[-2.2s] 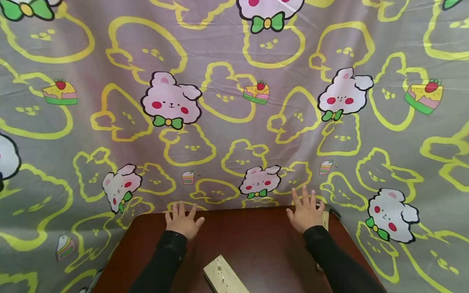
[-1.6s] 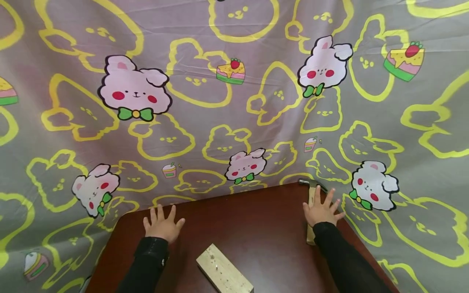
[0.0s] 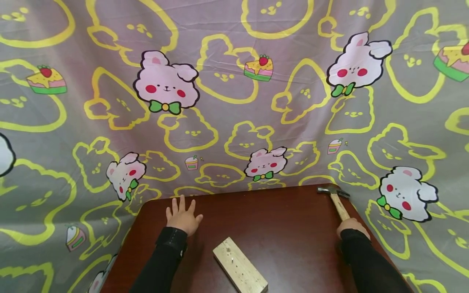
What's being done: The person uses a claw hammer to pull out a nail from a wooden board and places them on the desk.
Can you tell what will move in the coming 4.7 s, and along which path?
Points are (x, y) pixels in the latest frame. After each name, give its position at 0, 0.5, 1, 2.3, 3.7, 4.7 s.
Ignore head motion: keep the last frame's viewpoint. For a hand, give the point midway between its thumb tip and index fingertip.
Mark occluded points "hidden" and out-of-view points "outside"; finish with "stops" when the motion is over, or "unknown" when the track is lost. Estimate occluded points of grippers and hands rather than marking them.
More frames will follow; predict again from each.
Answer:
claw hammer with wooden handle: (341, 209) (337, 209) hidden (262, 178) (241, 201) (256, 193)

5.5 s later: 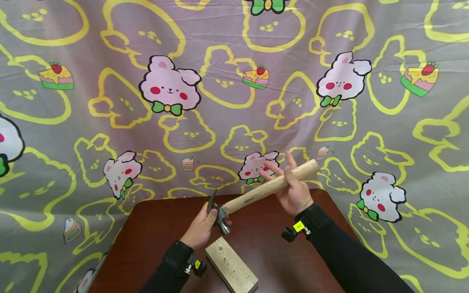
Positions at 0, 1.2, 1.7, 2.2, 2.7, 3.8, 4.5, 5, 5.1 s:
claw hammer with wooden handle: (258, 194) (269, 211) (261, 230) (247, 237) (236, 236) (233, 233) (237, 235) (235, 229) (235, 227)
wooden board: (232, 267) (232, 267) (237, 263) (244, 264) (245, 264) stops
left hand: (216, 210) (205, 255) (211, 261) (221, 263) (221, 263) (221, 263) (221, 262) (225, 263) (226, 264)
right hand: (283, 158) (263, 185) (241, 207) (221, 217) (207, 213) (204, 205) (210, 203) (210, 198) (209, 196)

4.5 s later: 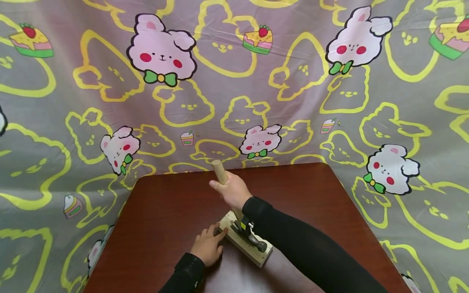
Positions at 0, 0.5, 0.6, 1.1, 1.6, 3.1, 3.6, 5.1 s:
claw hammer with wooden handle: (237, 212) (235, 207) (235, 206) (231, 204) (231, 212) (241, 216) (243, 215) (257, 219)
left hand: (222, 237) (226, 238) (227, 239) stops
right hand: (210, 181) (209, 177) (208, 174) (208, 172) (210, 175) (221, 177) (224, 178) (250, 190)

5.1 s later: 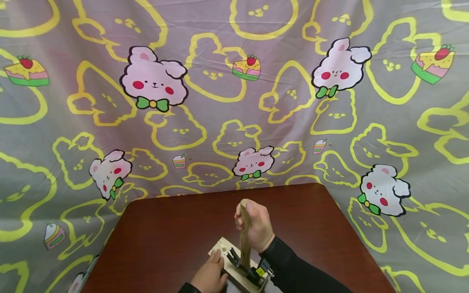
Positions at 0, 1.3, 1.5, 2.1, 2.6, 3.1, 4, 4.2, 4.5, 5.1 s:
claw hammer with wooden handle: (245, 243) (260, 249) (264, 239) (274, 211) (274, 211) (270, 215) (281, 227) (280, 228) (275, 232) (272, 230)
small metal nail: hidden hidden hidden (237, 225) (236, 229) (231, 233) (240, 245) (240, 246) (238, 246) (213, 229)
wooden board: (238, 267) (239, 271) (237, 270) (236, 270) (243, 288) stops
left hand: (222, 267) (220, 268) (221, 268) (219, 266) (221, 230) (240, 237) (237, 251) (234, 256) (231, 248) (210, 228)
right hand: (238, 212) (269, 215) (275, 205) (295, 169) (291, 169) (285, 172) (294, 179) (290, 182) (278, 187) (269, 189)

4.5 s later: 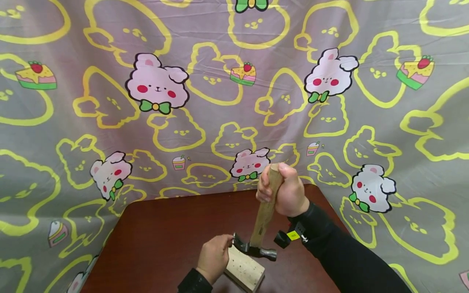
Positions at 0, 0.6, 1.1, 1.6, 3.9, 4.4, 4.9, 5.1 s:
claw hammer with wooden handle: (264, 217) (262, 216) (267, 217) (272, 216) (278, 216) stops
small metal nail: (233, 237) (210, 221) (187, 223) hidden hidden hidden hidden hidden
left hand: (227, 238) (208, 220) (185, 225) (165, 236) unknown
right hand: (267, 180) (260, 181) (266, 181) (271, 179) (277, 180) (281, 180) (284, 179) (283, 176)

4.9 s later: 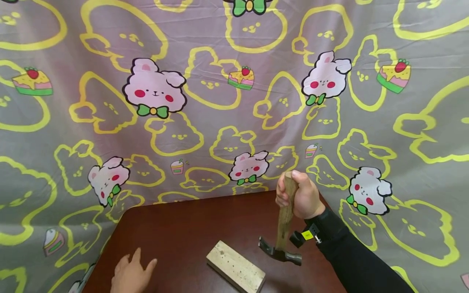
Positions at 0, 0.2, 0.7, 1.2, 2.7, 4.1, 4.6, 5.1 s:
claw hammer with wooden handle: (284, 223) (282, 220) (267, 212) (262, 209) (251, 216) (193, 253) (187, 264) (185, 268)
left hand: (146, 257) (155, 222) (216, 202) (254, 213) (243, 226) (189, 259) (181, 272) (179, 277)
right hand: (284, 183) (282, 180) (267, 171) (261, 169) (250, 159) (285, 177) stops

